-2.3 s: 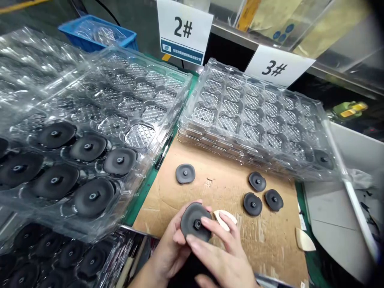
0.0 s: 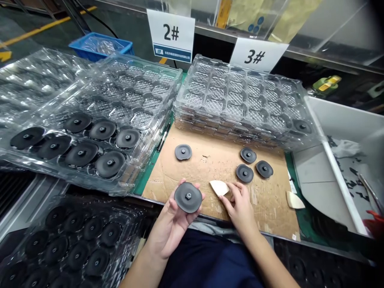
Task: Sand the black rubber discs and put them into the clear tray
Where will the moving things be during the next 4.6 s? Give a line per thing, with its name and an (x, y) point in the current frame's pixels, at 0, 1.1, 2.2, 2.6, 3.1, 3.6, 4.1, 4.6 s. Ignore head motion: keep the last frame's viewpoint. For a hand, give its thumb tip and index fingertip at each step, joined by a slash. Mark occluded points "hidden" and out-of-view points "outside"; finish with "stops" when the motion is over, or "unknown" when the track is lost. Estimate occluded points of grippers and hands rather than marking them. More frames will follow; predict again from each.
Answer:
black rubber disc: (188, 197) (240, 220) (267, 248) (243, 229) (225, 202) (235, 243) (256, 248) (262, 231)
cream wedge-shaped sanding sponge: (219, 188) (232, 229) (259, 200) (249, 200) (215, 199) (232, 211) (274, 208) (277, 231)
left hand: (174, 196)/(184, 180) (245, 246)/(231, 203) (265, 256)/(253, 217) (232, 232)/(235, 204) (224, 224)/(219, 197) (225, 245)/(226, 209) (247, 251)/(251, 219) (263, 243)/(250, 206)
right hand: (223, 195)/(225, 183) (265, 261)/(250, 238) (292, 223)/(269, 207) (255, 206)/(245, 193) (250, 237)/(229, 209) (264, 222)/(240, 215) (283, 221)/(276, 202) (300, 265)/(293, 231)

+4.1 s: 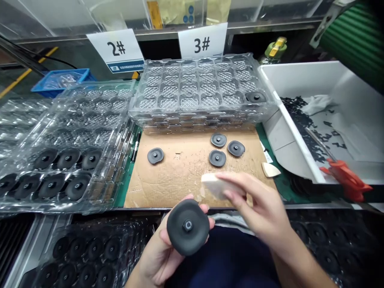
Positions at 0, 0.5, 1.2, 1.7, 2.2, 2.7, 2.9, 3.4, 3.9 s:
black rubber disc: (188, 227) (194, 210) (176, 214) (180, 224) (176, 219) (172, 215) (167, 208) (175, 214) (173, 222)
cream wedge-shaped sanding sponge: (216, 186) (206, 207) (178, 235) (176, 196) (158, 194) (198, 187) (156, 225) (187, 209) (200, 196)
left hand: (171, 232)/(193, 202) (184, 221)/(189, 191) (178, 221)/(176, 190) (179, 223)/(184, 191) unknown
right hand: (221, 195)/(209, 180) (215, 231)/(205, 203) (187, 242)/(165, 230) (195, 225)/(175, 211) (183, 206)/(164, 201) (200, 196)/(190, 181) (172, 239)/(152, 223) (196, 225)/(177, 215) (209, 194)/(200, 186)

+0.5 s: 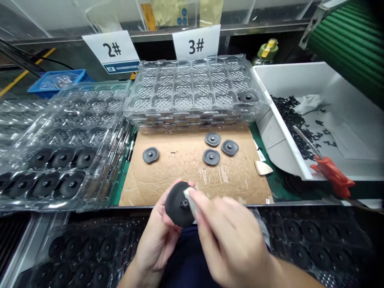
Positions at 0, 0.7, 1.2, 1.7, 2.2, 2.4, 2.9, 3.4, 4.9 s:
black rubber disc: (182, 204) (165, 208) (168, 217) (164, 213) (161, 209) (158, 203) (165, 208) (163, 216) hidden
cream wedge-shaped sanding sponge: (192, 200) (168, 224) (170, 189) (154, 188) (195, 182) (153, 217) (181, 203) (196, 192) (142, 209)
left hand: (172, 214)/(180, 186) (166, 214)/(166, 186) (166, 216)/(175, 186) unknown
right hand: (200, 223)/(191, 196) (171, 232)/(150, 221) (180, 217)/(161, 203) (170, 199)/(151, 195) (190, 191)/(180, 177) (158, 230)/(139, 215) (182, 217)/(165, 209) (202, 191)/(193, 183) (163, 235)/(144, 210)

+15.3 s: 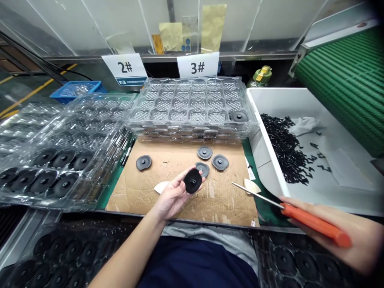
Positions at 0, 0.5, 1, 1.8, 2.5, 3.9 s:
cream wedge-shaped sanding sponge: (161, 187) (161, 187) (162, 183) (163, 176) (140, 194) (143, 230)
black rubber disc: (193, 181) (182, 183) (154, 193) (113, 200) (129, 206) hidden
left hand: (186, 181)/(192, 165) (173, 182)/(181, 171) (142, 194)/(155, 183) (100, 205)/(115, 190) (114, 212)/(133, 191) (164, 220)/(176, 223)

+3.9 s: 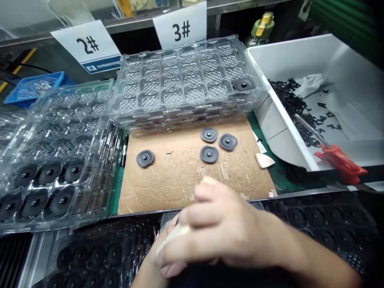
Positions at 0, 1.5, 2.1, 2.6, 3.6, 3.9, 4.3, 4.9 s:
cream wedge-shaped sanding sponge: (173, 238) (113, 202) (179, 210) (209, 185) (147, 240) (192, 192) (131, 226) (164, 220)
black rubber disc: hidden (138, 225) (165, 218) (183, 221) (181, 203) (157, 218) (158, 220) (158, 223)
left hand: (190, 217)/(204, 217) (122, 242)/(140, 193) (148, 245)/(161, 194) (161, 229)/(185, 194) (165, 221)/(180, 194) (145, 229)/(153, 195) unknown
right hand: (192, 232)/(174, 235) (133, 229)/(113, 215) (192, 222)/(172, 211) (215, 184)/(206, 176) (178, 228)/(155, 228) (202, 189)/(193, 185) (170, 229)/(150, 209) (181, 226)/(161, 216)

